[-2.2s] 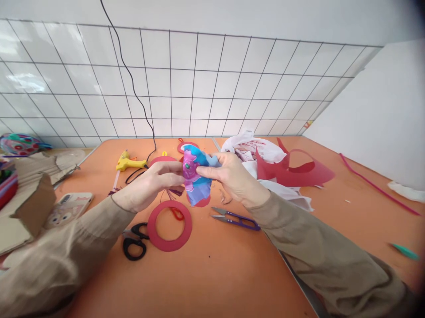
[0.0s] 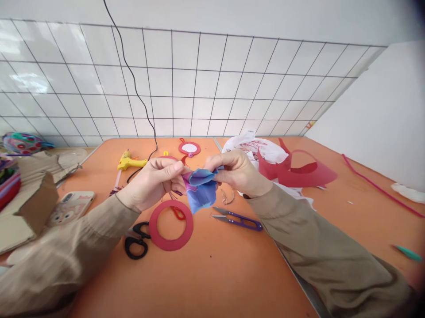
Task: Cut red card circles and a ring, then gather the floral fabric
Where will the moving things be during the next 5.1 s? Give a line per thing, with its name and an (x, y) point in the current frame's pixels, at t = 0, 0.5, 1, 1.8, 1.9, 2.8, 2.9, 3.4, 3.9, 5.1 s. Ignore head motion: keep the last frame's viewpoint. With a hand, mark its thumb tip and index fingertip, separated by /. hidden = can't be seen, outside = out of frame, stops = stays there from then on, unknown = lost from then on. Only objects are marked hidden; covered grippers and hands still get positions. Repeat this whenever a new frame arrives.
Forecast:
blue and purple floral fabric: (201, 186) (200, 189) (202, 196) (204, 195) (203, 196) (204, 199) (204, 197) (204, 186) (202, 187) (192, 193)
left hand: (185, 165)/(188, 177) (192, 179)/(194, 178) (198, 188)/(202, 191) (198, 174)/(199, 183) (194, 167)/(195, 183) (203, 189)/(189, 205) (201, 180)/(190, 202) (194, 182)/(194, 189) (188, 179)/(191, 188) (182, 188)/(179, 197)
right hand: (207, 176)/(205, 176) (204, 174)/(202, 175) (205, 164)/(187, 164) (199, 183)/(200, 185) (199, 183)/(201, 186) (199, 185)/(199, 187) (199, 185)/(200, 187) (200, 174)/(201, 176) (198, 172)/(202, 179) (193, 190)/(188, 185)

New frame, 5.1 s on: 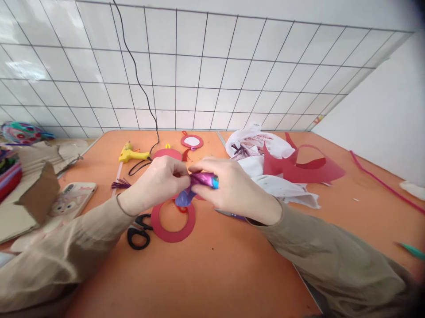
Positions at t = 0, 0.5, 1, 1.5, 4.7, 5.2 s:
blue and purple floral fabric: (196, 185) (195, 187) (194, 187) (196, 186) (196, 191) (198, 168)
left hand: (185, 181)/(182, 190) (189, 176)/(185, 184) (195, 173)/(193, 182) (196, 176)/(197, 182) unknown
right hand: (197, 183)/(191, 177) (199, 176)/(191, 178) (199, 178)/(191, 179) (199, 175)/(193, 180) (200, 176)/(203, 184) (204, 160)/(207, 166)

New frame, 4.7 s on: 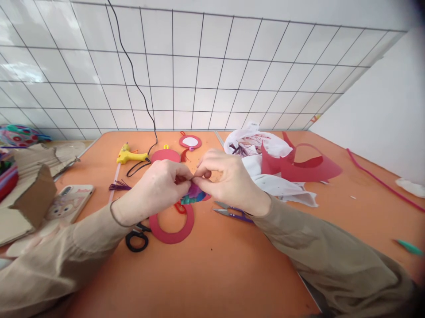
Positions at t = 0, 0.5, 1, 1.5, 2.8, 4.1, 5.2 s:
blue and purple floral fabric: (193, 192) (196, 169) (188, 157) (189, 157) (194, 159) (190, 157) (197, 160)
right hand: (197, 177)/(200, 185) (201, 161)/(204, 166) (200, 171)/(191, 182) (193, 168)/(198, 159) (201, 155)/(195, 158) (191, 163)/(193, 165) (195, 164)/(199, 167)

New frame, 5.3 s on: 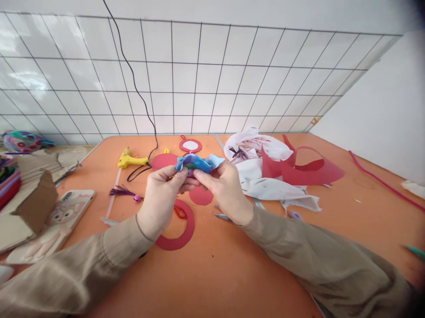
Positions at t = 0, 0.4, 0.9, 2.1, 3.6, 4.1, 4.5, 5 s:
blue and purple floral fabric: (196, 165) (196, 168) (200, 172) (200, 169) (201, 168) (201, 169) (200, 186) (198, 196)
left hand: (191, 169)/(195, 173) (189, 170)/(193, 181) (183, 174)/(190, 182) (189, 175)/(195, 170) (185, 162)/(183, 176) (196, 172)/(190, 190) (200, 194)/(203, 185) (195, 201)/(194, 201)
right hand: (194, 170)/(199, 173) (190, 173)/(204, 180) (192, 175)/(200, 181) (199, 167)/(198, 172) (195, 169)/(201, 172) (196, 173)/(199, 175) (197, 189)/(195, 195) (216, 207)/(212, 196)

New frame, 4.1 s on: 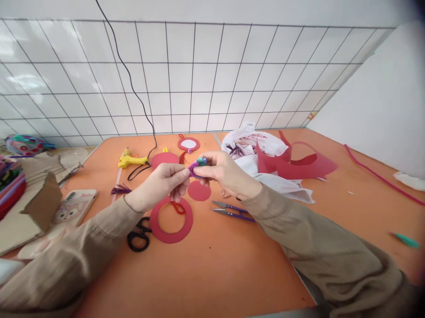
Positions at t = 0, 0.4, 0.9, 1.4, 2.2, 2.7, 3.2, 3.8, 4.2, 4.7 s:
blue and purple floral fabric: (197, 166) (197, 182) (195, 192) (187, 190) (189, 178) (185, 175) (190, 175) (193, 179) (197, 182) (198, 184)
purple thread snips: (234, 211) (234, 211) (234, 211) (227, 203) (218, 191) (219, 189) (218, 192) (215, 192) (214, 193) (211, 194)
left hand: (192, 169)/(188, 186) (196, 190)/(199, 181) (192, 196)/(191, 196) (190, 198)/(188, 195) (195, 185)/(194, 181) (192, 182)/(192, 180) (195, 183)/(195, 180) (199, 186)/(198, 186) (206, 188)/(203, 186) (206, 191)/(203, 189)
right hand: (192, 170)/(195, 172) (194, 186)/(192, 191) (212, 201)/(208, 192) unknown

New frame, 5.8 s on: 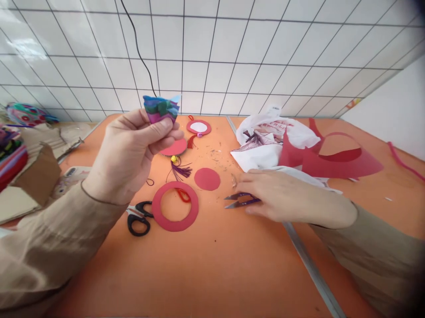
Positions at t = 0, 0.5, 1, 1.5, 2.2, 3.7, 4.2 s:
blue and purple floral fabric: (161, 110) (159, 102) (145, 89) (170, 118) (188, 156) (189, 158) (190, 159)
purple thread snips: (239, 192) (249, 200) (249, 200) (249, 200) (249, 200) hidden hidden
black-handled scissors: (135, 214) (126, 228) (116, 242) (195, 235) (242, 186) (221, 180) (219, 182)
left hand: (174, 122)/(175, 117) (172, 117)/(172, 113) (162, 107)/(161, 103) (182, 129)/(181, 125) (197, 164)/(196, 162) (198, 165)/(195, 165) (200, 168)/(197, 165)

